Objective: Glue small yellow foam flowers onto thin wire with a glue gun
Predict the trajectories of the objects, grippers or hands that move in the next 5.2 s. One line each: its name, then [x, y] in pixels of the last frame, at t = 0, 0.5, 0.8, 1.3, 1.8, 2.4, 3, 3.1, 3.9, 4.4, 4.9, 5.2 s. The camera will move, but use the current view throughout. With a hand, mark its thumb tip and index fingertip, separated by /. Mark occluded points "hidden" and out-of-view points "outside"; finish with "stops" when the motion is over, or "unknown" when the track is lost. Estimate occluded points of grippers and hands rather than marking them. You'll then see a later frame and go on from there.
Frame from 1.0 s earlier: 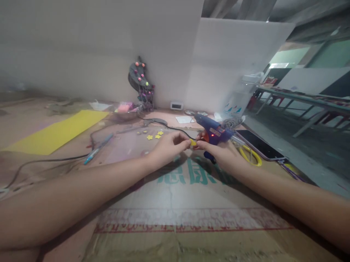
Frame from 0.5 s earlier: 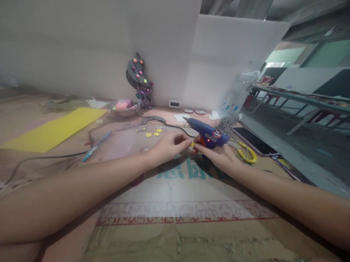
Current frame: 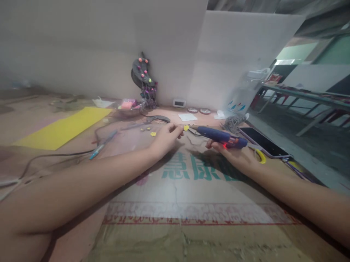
blue hot glue gun: [220, 136] [215, 141] [215, 141] [215, 141] [214, 141] [215, 141] [214, 141] [214, 141] [214, 141] [214, 139] [215, 136] [230, 121]
right hand: [211, 141]/[210, 145] [206, 147]/[208, 147] [206, 145]/[212, 149] [205, 147]/[210, 148] [205, 146]/[210, 148] [204, 146]/[211, 148] [204, 145]/[211, 148] [205, 145]/[212, 148] [205, 144]/[208, 146] [205, 144]/[205, 140] [207, 140]/[208, 138] [219, 125]/[216, 133]

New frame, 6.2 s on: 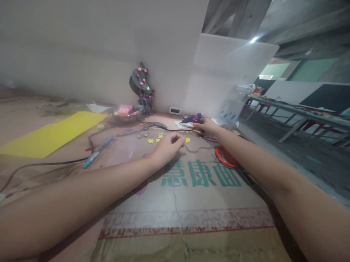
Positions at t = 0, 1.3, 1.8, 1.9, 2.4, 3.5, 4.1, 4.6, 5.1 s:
right hand: [193, 125]/[196, 125] [192, 146]/[187, 144] [191, 146]/[187, 147] [191, 147]/[188, 149] [194, 145]/[192, 148] [193, 146]/[194, 147] [194, 146]/[194, 140] [189, 149]/[185, 151] [190, 145]/[191, 149]

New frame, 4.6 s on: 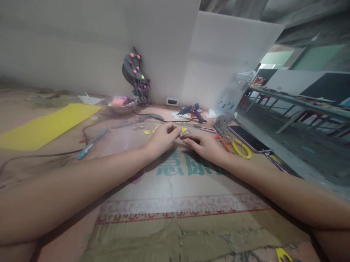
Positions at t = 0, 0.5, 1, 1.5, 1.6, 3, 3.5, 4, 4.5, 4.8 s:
left hand: [181, 128]/[180, 134] [185, 131]/[182, 136] [185, 132]/[182, 137] [186, 133]/[182, 138] stops
right hand: [185, 140]/[182, 142] [186, 135]/[188, 139] [188, 131]/[189, 138] stops

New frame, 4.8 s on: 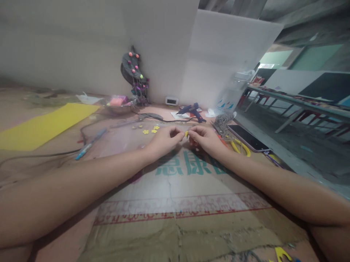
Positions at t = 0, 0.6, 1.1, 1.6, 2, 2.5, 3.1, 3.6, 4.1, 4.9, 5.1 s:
right hand: [187, 131]/[189, 137] [188, 130]/[190, 137] [188, 130]/[190, 137] [188, 131]/[189, 137] [187, 131]/[189, 136] [187, 131]/[190, 137] [188, 130]/[190, 137] [189, 130]/[191, 137] [187, 131]/[190, 137] [191, 127]/[189, 136] [193, 125]/[189, 134]

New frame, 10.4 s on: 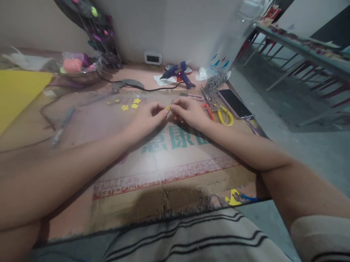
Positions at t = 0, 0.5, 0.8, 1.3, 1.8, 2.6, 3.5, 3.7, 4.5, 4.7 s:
short gray wire piece: [168, 114] [170, 101] [174, 103] [173, 101] [173, 105] [175, 104] hidden hidden hidden hidden
right hand: [168, 105]/[172, 109] [171, 101]/[172, 108] [179, 98]/[183, 100] [176, 98]/[179, 97] [176, 98]/[175, 96] [176, 104]/[171, 101] [170, 107]/[171, 106] [192, 79]/[190, 79] [203, 85]/[201, 81] [202, 86]/[201, 85]

